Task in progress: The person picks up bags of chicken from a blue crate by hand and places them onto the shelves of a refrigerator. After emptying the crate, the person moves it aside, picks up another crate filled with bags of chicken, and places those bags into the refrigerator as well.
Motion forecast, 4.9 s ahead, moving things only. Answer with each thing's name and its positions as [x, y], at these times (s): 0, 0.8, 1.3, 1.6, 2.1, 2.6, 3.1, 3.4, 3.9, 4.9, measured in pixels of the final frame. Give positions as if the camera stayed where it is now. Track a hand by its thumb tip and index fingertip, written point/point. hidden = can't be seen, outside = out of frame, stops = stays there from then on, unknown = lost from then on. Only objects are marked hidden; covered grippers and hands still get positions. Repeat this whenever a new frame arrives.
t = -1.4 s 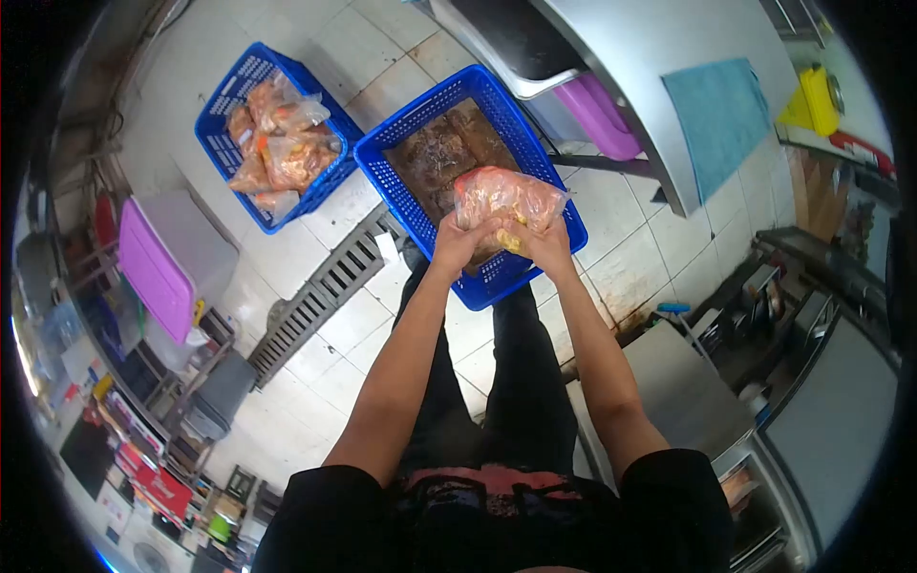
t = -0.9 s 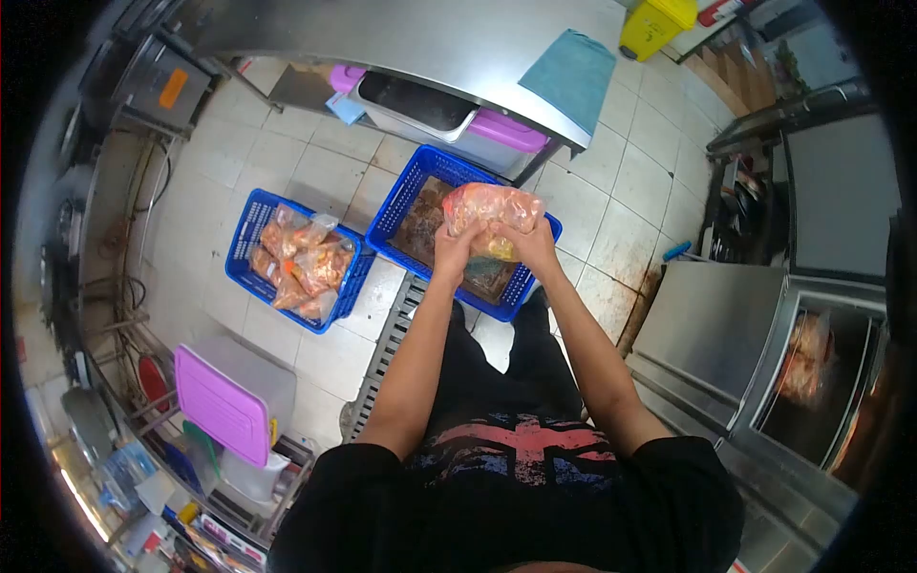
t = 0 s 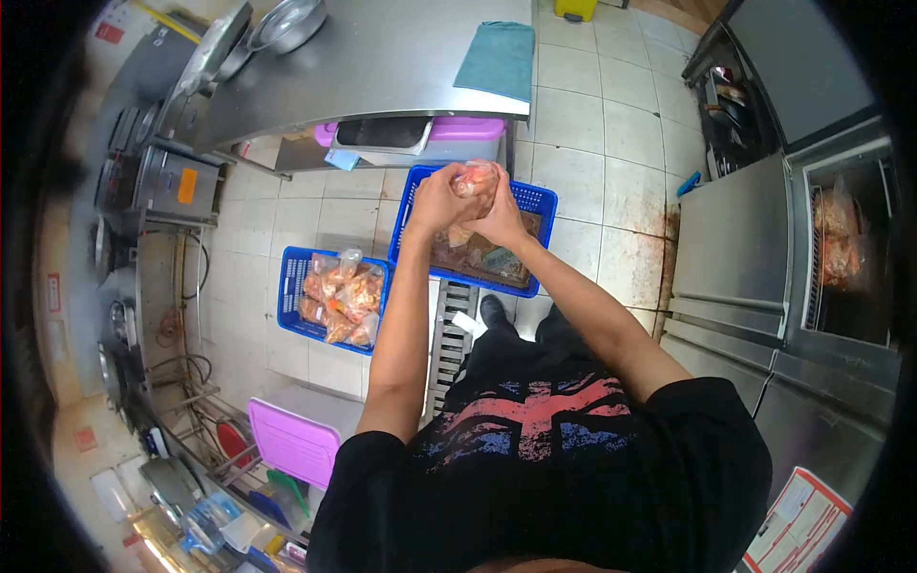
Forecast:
clear bag of raw chicken: [473, 191] [850, 256] [840, 259] [836, 259] [845, 251] [841, 244] [841, 244] [841, 244] [841, 244] hidden
steel refrigerator door: [802, 69] [802, 69] [802, 69] [802, 69] [802, 69] [802, 69] [791, 49] [767, 40] [781, 92] [852, 225]
left hand: [481, 198]/[467, 175] [688, 180]/[680, 164] [834, 243]/[838, 237] [824, 254]/[827, 247] [778, 171]/[775, 176] [626, 173]/[610, 170] [565, 343]/[565, 344] [566, 401]/[563, 398] [503, 408]/[501, 415] [510, 519]/[515, 523]
right hand: [460, 224]/[495, 161] [845, 243]/[854, 282] [834, 256]/[841, 279] [832, 257]/[838, 273] [852, 256]/[855, 262] [770, 125]/[765, 122] [755, 105]/[753, 99] [753, 110]/[745, 103] [759, 176]/[743, 170] [543, 266]/[554, 266]

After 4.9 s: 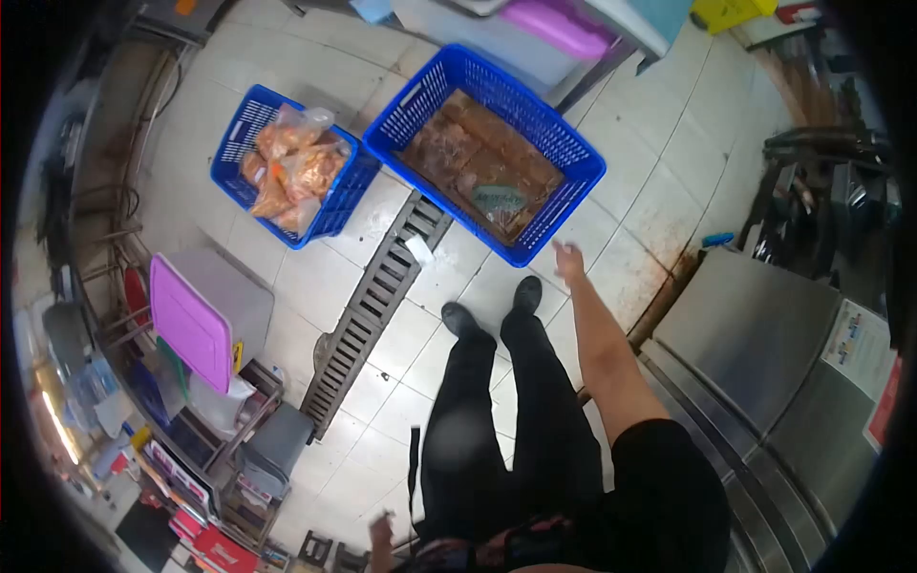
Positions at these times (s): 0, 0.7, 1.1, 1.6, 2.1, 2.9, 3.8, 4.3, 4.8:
blue crate lined with cardboard: [484, 156] [556, 199] [619, 209] [618, 205] [628, 194] stops
blue crate of bagged chicken: [289, 166] [289, 166] [289, 166] [289, 166] [289, 166] [294, 169] [390, 138] stops
left hand: [387, 508]/[392, 511] [423, 473]/[422, 471] [402, 463]/[398, 459] [371, 437]/[372, 437] [368, 476]/[349, 465] [445, 478]/[450, 478] [317, 328]/[312, 325] [378, 194]/[365, 199] [375, 182]/[363, 189]
right hand: [552, 240]/[562, 245] [639, 247]/[647, 246] [625, 230]/[633, 229] [554, 248]/[568, 228] [417, 221]/[419, 223] [340, 169]/[339, 183] [470, 143]/[469, 150] [482, 169]/[476, 174] [483, 166]/[474, 171]

